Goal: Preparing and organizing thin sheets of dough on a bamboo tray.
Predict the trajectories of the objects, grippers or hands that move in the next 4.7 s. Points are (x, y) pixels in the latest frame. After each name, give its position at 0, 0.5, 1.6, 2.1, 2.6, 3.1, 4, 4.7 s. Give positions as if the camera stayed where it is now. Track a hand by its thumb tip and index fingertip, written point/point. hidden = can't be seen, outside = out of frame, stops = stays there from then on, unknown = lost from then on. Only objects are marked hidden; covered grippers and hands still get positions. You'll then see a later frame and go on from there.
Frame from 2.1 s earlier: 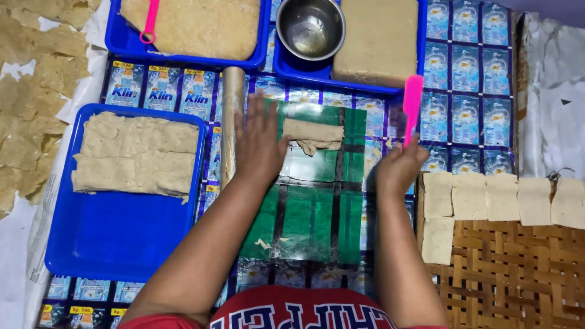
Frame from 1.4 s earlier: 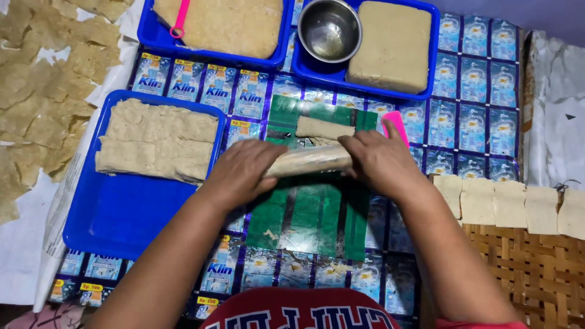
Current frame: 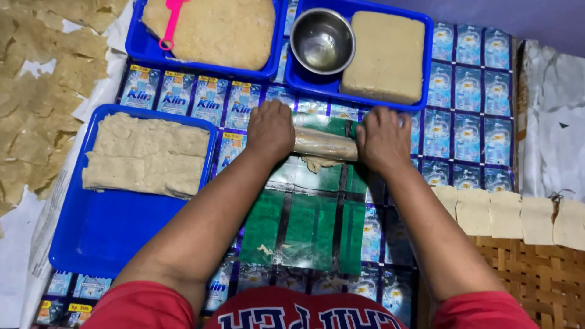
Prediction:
plastic-wrapped rolling pin: (324, 145) (322, 149) (320, 148) (319, 165) (320, 172) (339, 157) (310, 170) (311, 144)
ragged piece of dough: (322, 157) (321, 150) (319, 153) (320, 152) (335, 150) (332, 158) (313, 150) (311, 157)
left hand: (291, 122)/(287, 120) (289, 124)/(289, 99) (288, 120)/(286, 96) (286, 126)/(285, 98) (317, 140)/(326, 114) (331, 120)/(326, 91) (286, 156)/(283, 129) (283, 106)/(275, 75)
right hand: (358, 131)/(368, 125) (355, 129)/(363, 99) (351, 124)/(363, 97) (357, 128)/(366, 107) (331, 198)/(346, 167) (348, 182)/(365, 161) (331, 164)/(343, 136) (337, 113)/(348, 85)

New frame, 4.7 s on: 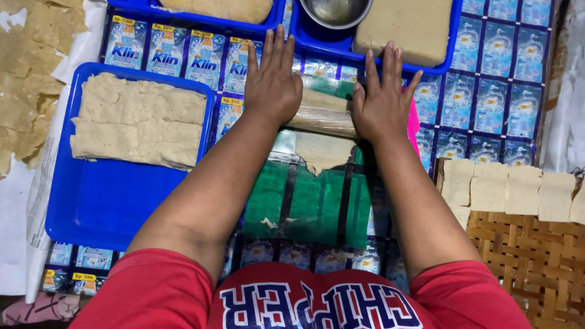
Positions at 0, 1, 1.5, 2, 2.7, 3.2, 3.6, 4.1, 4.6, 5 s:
plastic-wrapped rolling pin: (324, 120) (319, 142) (325, 113) (327, 116) (285, 104) (255, 116) (253, 114) stops
pink plastic spatula: (413, 128) (413, 128) (413, 128) (413, 128) (413, 108) (422, 144) (417, 134) (390, 128) (359, 122) (369, 194)
ragged piece of dough: (324, 135) (322, 129) (323, 132) (327, 128) (334, 123) stops
left hand: (295, 76)/(287, 38) (296, 123)/(291, 94) (298, 60)/(287, 23) (301, 82)/(292, 46) (267, 154)/(244, 129) (255, 166)/(242, 142) (256, 166)/(251, 148) stops
right hand: (356, 86)/(371, 53) (347, 133)/(368, 107) (361, 71)/(377, 43) (356, 92)/(378, 63) (414, 131)/(422, 105) (410, 142)/(410, 140) (404, 136)/(404, 134) (377, 129)/(381, 128) (349, 125)/(355, 120) (366, 194)/(376, 194)

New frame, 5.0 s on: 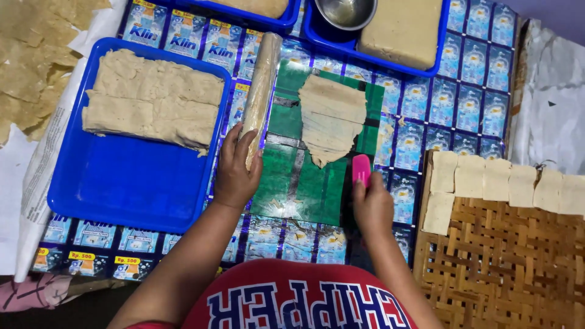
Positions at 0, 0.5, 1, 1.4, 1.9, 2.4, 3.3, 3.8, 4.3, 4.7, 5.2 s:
pink plastic spatula: (362, 183) (350, 180) (355, 147) (408, 152) (383, 155) (358, 149) (304, 193) (303, 177) (304, 167) (301, 184) (303, 165)
right hand: (358, 183)/(367, 184) (350, 170)/(358, 167) (354, 140)/(362, 139) (399, 154)/(401, 150) (378, 157)/(377, 157) (351, 152)/(353, 152) (301, 189)/(309, 188) (303, 171)/(311, 171) (304, 162)/(313, 162) (301, 180)/(310, 178) (303, 160)/(311, 160)

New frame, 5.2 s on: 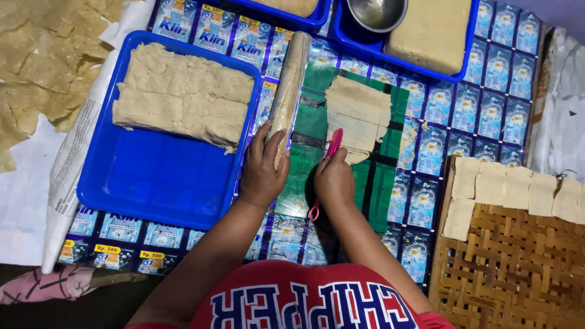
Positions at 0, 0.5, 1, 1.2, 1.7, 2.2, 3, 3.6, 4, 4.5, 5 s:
pink plastic spatula: (327, 164) (335, 144) (392, 190) (384, 181) (352, 161) (418, 126) (417, 124) (409, 146) (368, 181) (376, 165) (384, 165)
left hand: (287, 151)/(287, 131) (287, 150)/(287, 131) (288, 151)/(288, 132) (289, 152)/(289, 133) (289, 153)/(289, 133) (288, 153)/(289, 134) (289, 154)/(290, 134) (288, 153)/(290, 134) (288, 155)/(289, 135) (287, 154)/(290, 137) (310, 153)/(311, 132)
right hand: (328, 160)/(335, 160) (336, 137)/(343, 138) (392, 184)/(392, 201) (386, 179)/(386, 194) (355, 159)/(355, 168) (418, 137)/(416, 117) (425, 129)/(421, 117) (408, 155)/(412, 148) (376, 185)/(373, 188) (376, 173)/(379, 175) (390, 167)/(392, 172)

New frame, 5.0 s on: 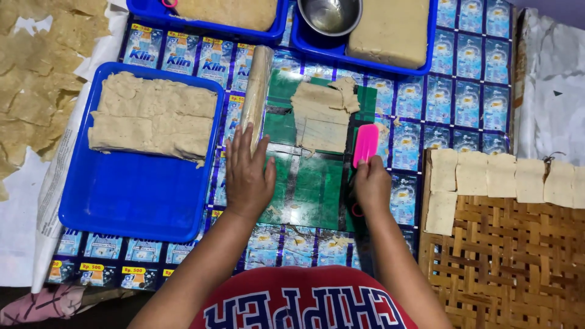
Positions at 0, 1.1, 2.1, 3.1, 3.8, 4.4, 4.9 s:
pink plastic spatula: (363, 162) (322, 155) (355, 148) stops
thin rectangular dough sheet: (324, 135) (326, 136) (345, 154) (486, 211) (485, 211) (481, 212) (469, 206)
left hand: (271, 158)/(269, 138) (299, 109)/(318, 126) (346, 141)/(351, 137) (502, 195)/(522, 185) (505, 196)/(523, 185) (511, 205)/(527, 193) (376, 179)/(387, 165)
right hand: (362, 163)/(366, 168) (328, 177)/(332, 160) (380, 152)/(354, 151) (503, 232)/(503, 226) (502, 239)/(504, 233) (495, 237)/(493, 234) (494, 234)/(506, 226)

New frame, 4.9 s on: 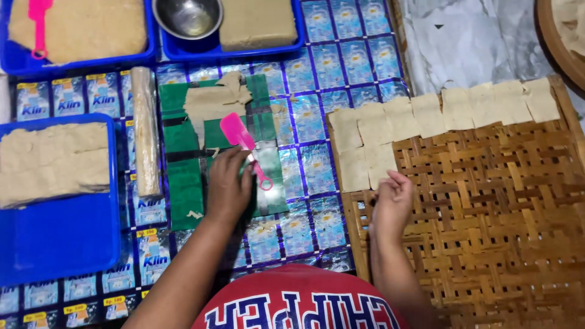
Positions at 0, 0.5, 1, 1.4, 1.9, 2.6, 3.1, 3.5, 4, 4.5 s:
plastic-wrapped rolling pin: (145, 133) (143, 139) (134, 137) (134, 132) (138, 137) (145, 126) (198, 131) (219, 124) (216, 130) (220, 127)
pink plastic spatula: (247, 148) (247, 149) (211, 157) (264, 115) (222, 86) (285, 122) (267, 149) (267, 149) (267, 149) hidden
ragged piece of dough: (216, 101) (216, 101) (216, 101) (216, 101) (201, 105) (166, 111) (166, 111) (191, 128) (187, 126) (182, 114)
left hand: (249, 170)/(251, 153) (161, 188)/(142, 167) (146, 188)/(140, 173) (143, 186)/(136, 170) (143, 186)/(137, 171) (151, 164)/(111, 142) (157, 155)/(147, 125) (159, 100)/(157, 108) (151, 105)/(152, 113) (149, 95)/(147, 97)
right hand: (379, 183)/(388, 172) (252, 165)/(255, 154) (225, 168)/(213, 155) (262, 124)/(264, 116) (229, 92)/(226, 90) (291, 141)/(287, 119) (207, 113)/(212, 93) (233, 98)/(245, 104) (232, 104)/(245, 111) (229, 80)/(235, 68)

